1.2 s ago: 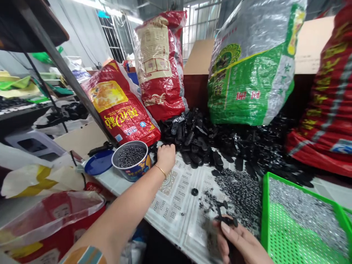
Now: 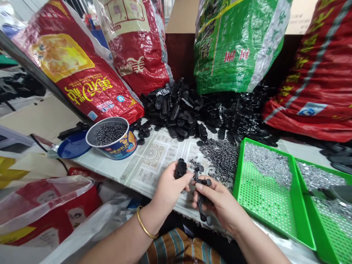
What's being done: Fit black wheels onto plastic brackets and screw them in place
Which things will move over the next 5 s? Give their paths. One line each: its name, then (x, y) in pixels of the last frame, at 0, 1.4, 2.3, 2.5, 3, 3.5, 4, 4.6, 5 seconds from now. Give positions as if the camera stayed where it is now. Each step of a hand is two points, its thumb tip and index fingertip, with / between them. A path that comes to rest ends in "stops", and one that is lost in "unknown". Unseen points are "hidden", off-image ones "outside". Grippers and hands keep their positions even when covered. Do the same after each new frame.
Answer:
black wheeled bracket assembly: (201, 192) (194, 179) (184, 173) (184, 176) (181, 174) (185, 176) (182, 178) (187, 177) (196, 172)
black plastic bracket shell: (180, 169) (185, 176) (176, 168) (175, 173) (177, 174) hidden hidden hidden hidden
black plastic cover plate: hidden hidden hidden hidden hidden hidden hidden (249, 129) (204, 154)
left hand: (193, 172)/(188, 168) (185, 166)/(190, 162) (179, 160)/(182, 161) (179, 159)/(184, 159) (181, 164)/(183, 164) (190, 175)/(188, 158) (189, 174)/(177, 161) (195, 173)/(183, 161) (198, 169)/(195, 155)
right hand: (195, 182)/(193, 187) (186, 170)/(190, 174) (177, 168)/(186, 170) (178, 167)/(189, 169) (181, 170)/(187, 169) (186, 171)/(188, 167) (255, 134)/(252, 132) (248, 127)/(247, 126) (209, 169)/(202, 163)

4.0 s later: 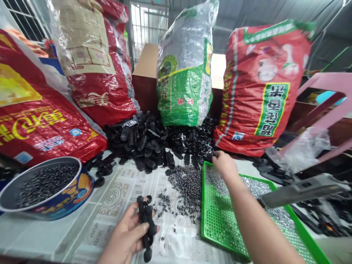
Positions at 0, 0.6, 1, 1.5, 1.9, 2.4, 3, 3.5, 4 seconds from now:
black wheeled bracket assembly: (146, 224) (152, 220) (159, 214) (150, 217) (147, 207) (146, 209) (149, 207) (152, 214) (153, 217)
black plastic cover plate: hidden (204, 155) (168, 188) (166, 200) (154, 211) (148, 214) hidden hidden hidden
left hand: (153, 218)/(142, 199) (159, 214)/(149, 198) (160, 210)/(159, 191) (155, 214)/(147, 198) (151, 209)/(141, 193) (143, 207)/(138, 198) (143, 209)/(142, 198) (144, 207)/(142, 198) (134, 209)/(144, 205)
right hand: (208, 158)/(207, 156) (203, 153)/(202, 152) (173, 205)/(166, 199) (174, 195)/(174, 191) (163, 212)/(166, 211) (158, 213)/(162, 212) (162, 208)/(160, 208) (161, 225)/(161, 210) (168, 221)/(166, 214)

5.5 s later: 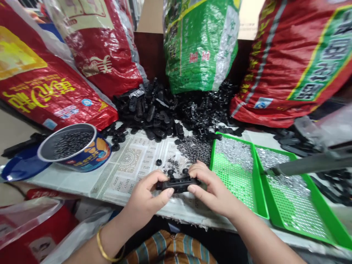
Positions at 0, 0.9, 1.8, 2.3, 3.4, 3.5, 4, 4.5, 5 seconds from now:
black wheeled bracket assembly: (178, 183) (212, 200) (213, 192) stops
gray electric screwdriver: (311, 164) (311, 164) outside (311, 184) (317, 188) (317, 189) outside (338, 195) (335, 213)
left hand: (169, 189)/(167, 189) (210, 206)/(204, 209) (218, 186)/(214, 189) (218, 185)/(214, 189) (215, 185)/(214, 189) (216, 185)/(215, 188) (218, 186)/(214, 191) stops
right hand: (189, 187)/(191, 185) (221, 209)/(222, 198) (346, 180)/(328, 169) (301, 181)/(278, 170) (308, 185)/(283, 173) (307, 186)/(282, 174) outside/(325, 181) outside/(291, 181) (327, 221)/(271, 194)

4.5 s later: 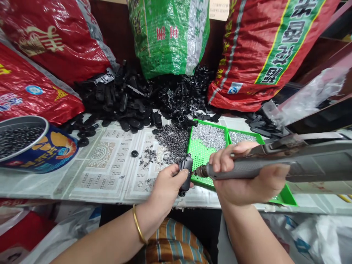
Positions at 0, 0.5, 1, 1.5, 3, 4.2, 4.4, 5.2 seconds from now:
black wheeled bracket assembly: (185, 175) (185, 173) (185, 180) (180, 189) (183, 193) (202, 162) (203, 163) (184, 160)
gray electric screwdriver: (281, 163) (273, 178) (298, 174) (269, 166) (270, 178) (263, 138) (262, 141) (257, 163)
left hand: (189, 170)/(186, 175) (189, 169)/(188, 174) (187, 177)/(184, 170) (185, 173)/(181, 175) (190, 178)/(186, 177) (198, 181)/(192, 175) (198, 180)/(195, 180) (180, 171)/(175, 173)
right hand: (289, 166)/(239, 154) (254, 184)/(220, 168) (288, 178)/(249, 159) (256, 167)/(235, 156) (279, 187)/(230, 169) (215, 146)/(221, 143) (216, 147)/(221, 146) (240, 162)/(225, 154)

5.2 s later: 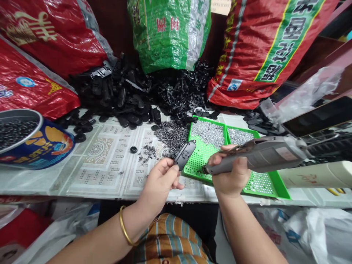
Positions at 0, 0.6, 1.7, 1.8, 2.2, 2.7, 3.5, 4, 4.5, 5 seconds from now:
black wheeled bracket assembly: (184, 155) (184, 163) (186, 164) (186, 164) (185, 164) (185, 169) (196, 166) (191, 173) (80, 138) (122, 121)
gray electric screwdriver: (257, 157) (273, 160) (269, 159) (268, 159) (267, 158) (269, 178) (306, 158) (224, 141) stops
left hand: (180, 166)/(175, 168) (180, 169)/(178, 173) (182, 169)/(179, 175) (182, 169)/(179, 175) (182, 170)/(180, 174) (186, 172)/(183, 176) (187, 174)/(188, 177) (178, 191)/(178, 184) (88, 140)/(89, 136) (127, 125)/(125, 121)
right hand: (240, 157)/(225, 150) (336, 165)/(254, 145) (306, 163)/(244, 144) (308, 163)/(244, 144) (298, 159)/(241, 144) (288, 196)/(237, 174) (292, 160)/(274, 154) (205, 162)/(204, 146) (122, 149)/(117, 142) (144, 141)/(139, 136)

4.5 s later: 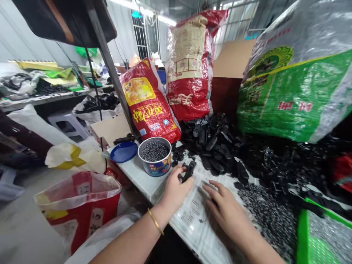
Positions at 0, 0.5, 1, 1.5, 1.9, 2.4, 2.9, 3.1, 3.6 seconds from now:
black wheeled bracket assembly: (188, 172) (214, 168) (197, 179) (210, 201) (214, 202) (220, 210) (222, 217) (225, 220) (228, 214)
small black wheel: (216, 200) (216, 197) (215, 195) (218, 207) hidden hidden hidden hidden hidden
left hand: (194, 177)/(193, 173) (218, 174)/(216, 169) (195, 174)/(199, 177) (209, 198)/(212, 197) (213, 199)/(214, 198) (221, 209)/(223, 204) (223, 216)/(224, 216) (227, 218)/(228, 217) (232, 222)/(231, 217)
right hand: (211, 198)/(205, 187) (227, 197)/(220, 188) (220, 201)/(217, 190) (225, 207)/(216, 196) (227, 217)/(223, 204) (230, 220)/(229, 210) (233, 229)/(229, 212) (230, 233)/(233, 219) (231, 230)/(238, 225)

